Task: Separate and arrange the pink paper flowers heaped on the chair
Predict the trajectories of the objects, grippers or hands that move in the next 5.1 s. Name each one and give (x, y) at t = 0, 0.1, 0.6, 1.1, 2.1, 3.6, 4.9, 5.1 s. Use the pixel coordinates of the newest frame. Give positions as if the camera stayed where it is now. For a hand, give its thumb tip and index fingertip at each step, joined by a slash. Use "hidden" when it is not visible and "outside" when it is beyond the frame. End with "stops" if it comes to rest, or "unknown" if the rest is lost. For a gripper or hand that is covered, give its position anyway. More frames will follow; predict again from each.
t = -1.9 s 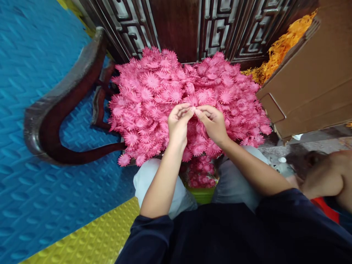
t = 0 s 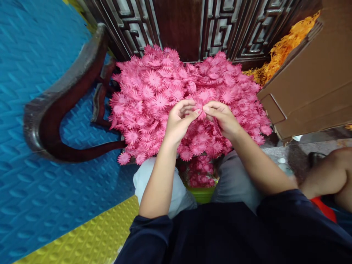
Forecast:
stack of pink paper flowers: (200, 110) (201, 110) (196, 107) (201, 103) (198, 105) (203, 97) (201, 108) (201, 108)
left hand: (203, 111)/(196, 104) (203, 111)/(195, 104) (190, 104)/(182, 92) (193, 104)/(193, 107) (198, 107)/(197, 106) (162, 93)/(166, 100) (199, 110)/(200, 112) (198, 109)/(200, 111)
right hand: (203, 108)/(205, 112) (203, 108)/(204, 112) (202, 105)/(204, 110) (210, 100)/(207, 103) (199, 110)/(201, 110) (210, 103)/(210, 107) (200, 110)/(203, 112) (203, 109)/(204, 112)

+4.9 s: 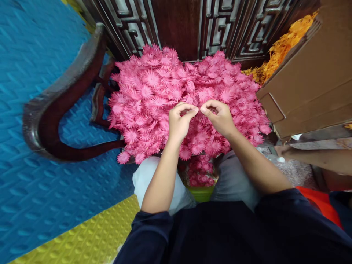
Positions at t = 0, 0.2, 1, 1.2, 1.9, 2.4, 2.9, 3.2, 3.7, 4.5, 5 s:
stack of pink paper flowers: (199, 107) (199, 108) (202, 96) (198, 98) (200, 105) (198, 106) (201, 98) (196, 100) (202, 104) (202, 102) (199, 103)
left hand: (197, 110)/(198, 111) (196, 109)/(197, 110) (158, 95)/(159, 94) (176, 98)/(173, 92) (199, 107)/(199, 107) (196, 108)/(198, 111) (171, 95)/(171, 98) (186, 99)/(184, 100) (200, 107)/(200, 109) (193, 103)/(194, 108) (173, 98)/(173, 100)
right hand: (198, 109)/(201, 112) (200, 108)/(202, 111) (208, 98)/(209, 105) (205, 100)/(205, 106) (200, 108)/(202, 109) (199, 109)/(202, 111) (207, 102)/(209, 106) (203, 103)/(204, 107) (202, 107)/(204, 108) (209, 101)/(209, 105) (206, 100)/(207, 105)

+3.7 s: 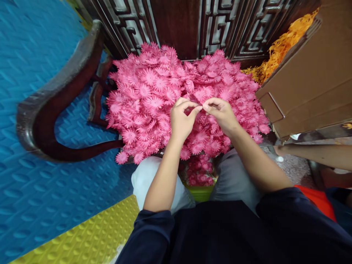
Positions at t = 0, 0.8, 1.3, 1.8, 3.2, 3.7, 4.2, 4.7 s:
left hand: (200, 106)/(200, 109) (193, 103)/(193, 107) (172, 98)/(172, 99) (189, 104)/(188, 105) (197, 105)/(197, 109) (190, 100)/(192, 105) (182, 97)/(177, 95) (176, 94)/(167, 87)
right hand: (202, 106)/(204, 108) (208, 100)/(208, 105) (206, 100)/(207, 104) (207, 101)/(210, 103) (200, 106)/(201, 108) (200, 102)/(206, 111) (206, 98)/(205, 103) (207, 98)/(205, 107)

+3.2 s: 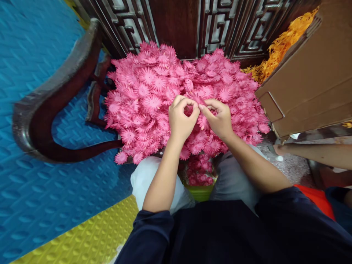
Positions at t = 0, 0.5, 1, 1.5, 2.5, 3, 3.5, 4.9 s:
left hand: (196, 105)/(196, 109) (189, 100)/(191, 105) (181, 97)/(175, 94) (175, 94)/(165, 87) (194, 102)/(192, 99) (203, 109)/(200, 109) (190, 102)/(189, 105) (198, 106)/(198, 107)
right hand: (199, 106)/(201, 107) (199, 102)/(205, 111) (205, 98)/(204, 103) (206, 98)/(204, 106) (201, 107)/(202, 105) (203, 106)/(207, 104) (199, 108)/(203, 105) (203, 107)/(205, 103)

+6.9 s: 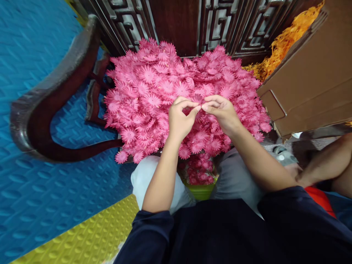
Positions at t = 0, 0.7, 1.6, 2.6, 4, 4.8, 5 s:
left hand: (198, 106)/(199, 107) (200, 107)/(199, 110) (179, 96)/(175, 91) (197, 104)/(198, 108) (197, 104)/(197, 109) (200, 104)/(198, 110) (200, 104)/(198, 110)
right hand: (202, 108)/(205, 101) (202, 108)/(204, 102) (207, 102)/(211, 98) (203, 107)/(206, 102) (202, 105)/(202, 102) stops

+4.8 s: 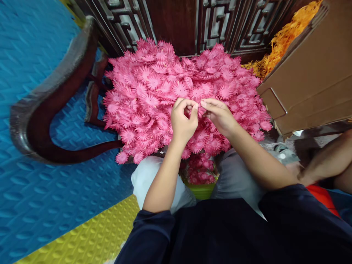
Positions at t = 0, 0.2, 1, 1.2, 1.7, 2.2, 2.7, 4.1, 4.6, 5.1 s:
stack of pink paper flowers: (200, 108) (200, 108) (202, 106) (201, 109) (203, 106) (197, 95) (199, 103) (200, 104) (198, 102) (201, 104)
left hand: (198, 104)/(197, 110) (199, 104)/(197, 110) (203, 103)/(199, 110) (200, 107)/(196, 110) (200, 104)/(200, 107) (192, 97)/(192, 96) (198, 99)/(195, 103) (201, 104)/(198, 107) (177, 94)/(169, 89) (202, 107)/(199, 106)
right hand: (201, 104)/(201, 105) (201, 103)/(202, 105) (201, 101)/(200, 102) (197, 107)/(200, 104) (204, 101)/(206, 102) (198, 92)/(201, 89) (200, 103)/(203, 99) (200, 103)/(203, 99) (204, 103)/(208, 100) (205, 102)/(207, 103)

